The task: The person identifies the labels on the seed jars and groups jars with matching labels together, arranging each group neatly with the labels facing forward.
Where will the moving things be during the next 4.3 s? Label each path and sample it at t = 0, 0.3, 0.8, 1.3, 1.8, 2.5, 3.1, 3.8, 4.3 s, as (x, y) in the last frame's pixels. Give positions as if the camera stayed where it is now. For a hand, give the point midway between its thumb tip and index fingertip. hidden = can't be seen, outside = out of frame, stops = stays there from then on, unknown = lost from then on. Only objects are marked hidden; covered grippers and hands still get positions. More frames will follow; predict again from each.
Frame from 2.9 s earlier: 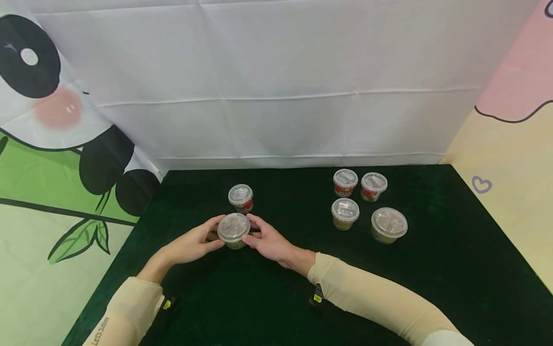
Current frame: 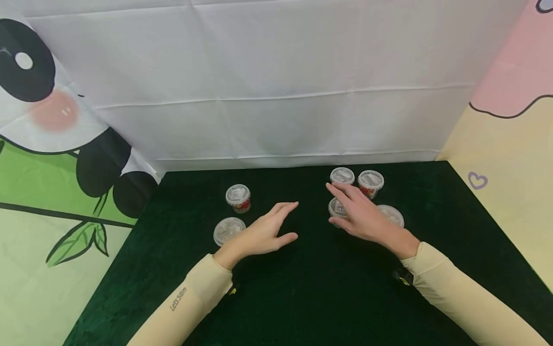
small clear seed jar with yellow label: (338, 210) (338, 210) (338, 210) (341, 211) (340, 211) (328, 209) (316, 208) (310, 199) (306, 201)
left hand: (290, 217) (307, 216) (320, 223) (320, 223) (320, 222) (309, 221) (295, 219) (291, 204) (289, 203)
right hand: (320, 202) (334, 205) (339, 207) (338, 207) (336, 207) (324, 204) (311, 204) (309, 190) (308, 191)

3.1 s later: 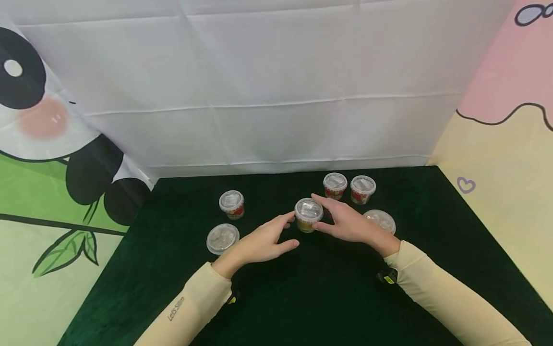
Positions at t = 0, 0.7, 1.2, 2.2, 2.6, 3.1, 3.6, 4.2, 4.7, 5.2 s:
small clear seed jar with yellow label: (308, 214) (302, 205) (299, 208) (298, 209) (297, 208) (298, 205) (297, 206) (295, 208) (293, 209) (290, 210)
left hand: (289, 225) (284, 211) (283, 209) (283, 210) (283, 208) (282, 207) (284, 208) (280, 209) (277, 209) (275, 211)
right hand: (304, 209) (302, 196) (301, 197) (300, 200) (301, 200) (301, 199) (298, 201) (300, 201) (298, 201) (292, 201)

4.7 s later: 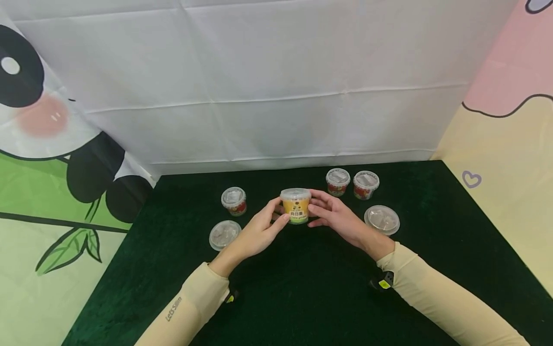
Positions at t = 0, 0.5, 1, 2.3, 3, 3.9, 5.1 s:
small clear seed jar with yellow label: (296, 206) (293, 208) (291, 209) (282, 214) (271, 223) (268, 237) (265, 235)
left hand: (280, 206) (277, 207) (276, 208) (266, 211) (256, 220) (255, 232) (256, 231)
right hand: (300, 197) (295, 198) (292, 199) (284, 206) (272, 218) (268, 232) (271, 231)

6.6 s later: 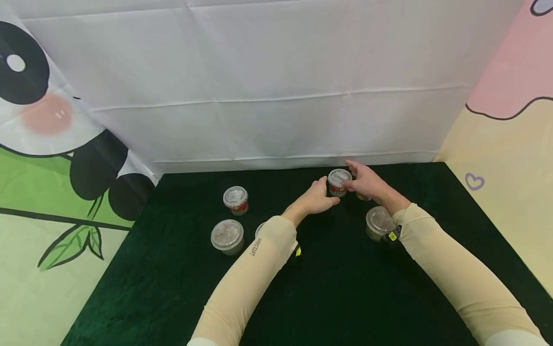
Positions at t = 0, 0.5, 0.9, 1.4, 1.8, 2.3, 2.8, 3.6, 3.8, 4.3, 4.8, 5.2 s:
small clear seed jar with red label: (340, 183) (340, 182) (340, 182) (339, 182) (338, 182) (337, 182) (330, 177) (320, 172) (320, 176) (313, 189) (308, 196) (305, 199)
left hand: (323, 186) (329, 190) (328, 191) (328, 192) (329, 193) (329, 188) (321, 181) (306, 175) (305, 178) (294, 186) (288, 190) (286, 192)
right hand: (335, 172) (333, 173) (333, 175) (335, 177) (335, 176) (330, 177) (325, 170) (322, 162) (322, 166) (315, 180) (310, 188) (308, 189)

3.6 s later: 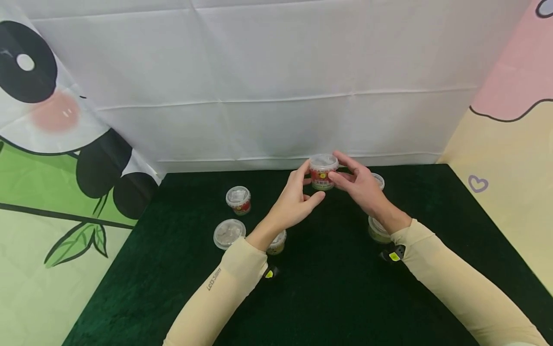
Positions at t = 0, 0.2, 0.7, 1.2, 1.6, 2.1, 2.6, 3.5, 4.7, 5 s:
small clear seed jar with red label: (323, 172) (323, 176) (316, 189) (310, 196) (307, 199) (305, 199) (304, 201) (300, 207) (280, 193) (274, 194)
left hand: (309, 175) (308, 178) (297, 186) (291, 190) (289, 192) (287, 192) unknown
right hand: (325, 163) (325, 166) (318, 180) (313, 189) (310, 189) (308, 190) (306, 191) (302, 199) (279, 188) (274, 186)

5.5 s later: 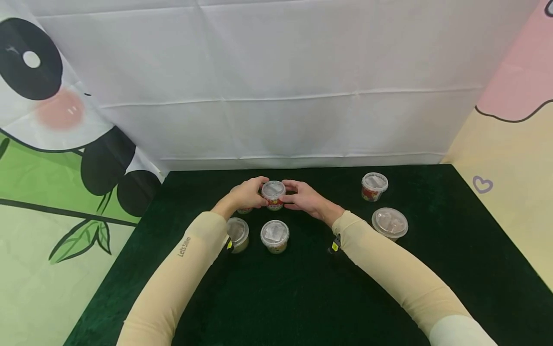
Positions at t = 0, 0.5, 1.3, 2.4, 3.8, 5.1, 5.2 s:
wide clear seed jar with yellow label: (390, 224) (390, 224) (390, 224) (390, 224) (391, 226) (350, 213) (344, 212)
left hand: (261, 191) (262, 192) (264, 193) (333, 196) (369, 234) (327, 217) (322, 217)
right hand: (273, 189) (273, 191) (272, 192) (354, 189) (387, 226) (351, 213) (344, 212)

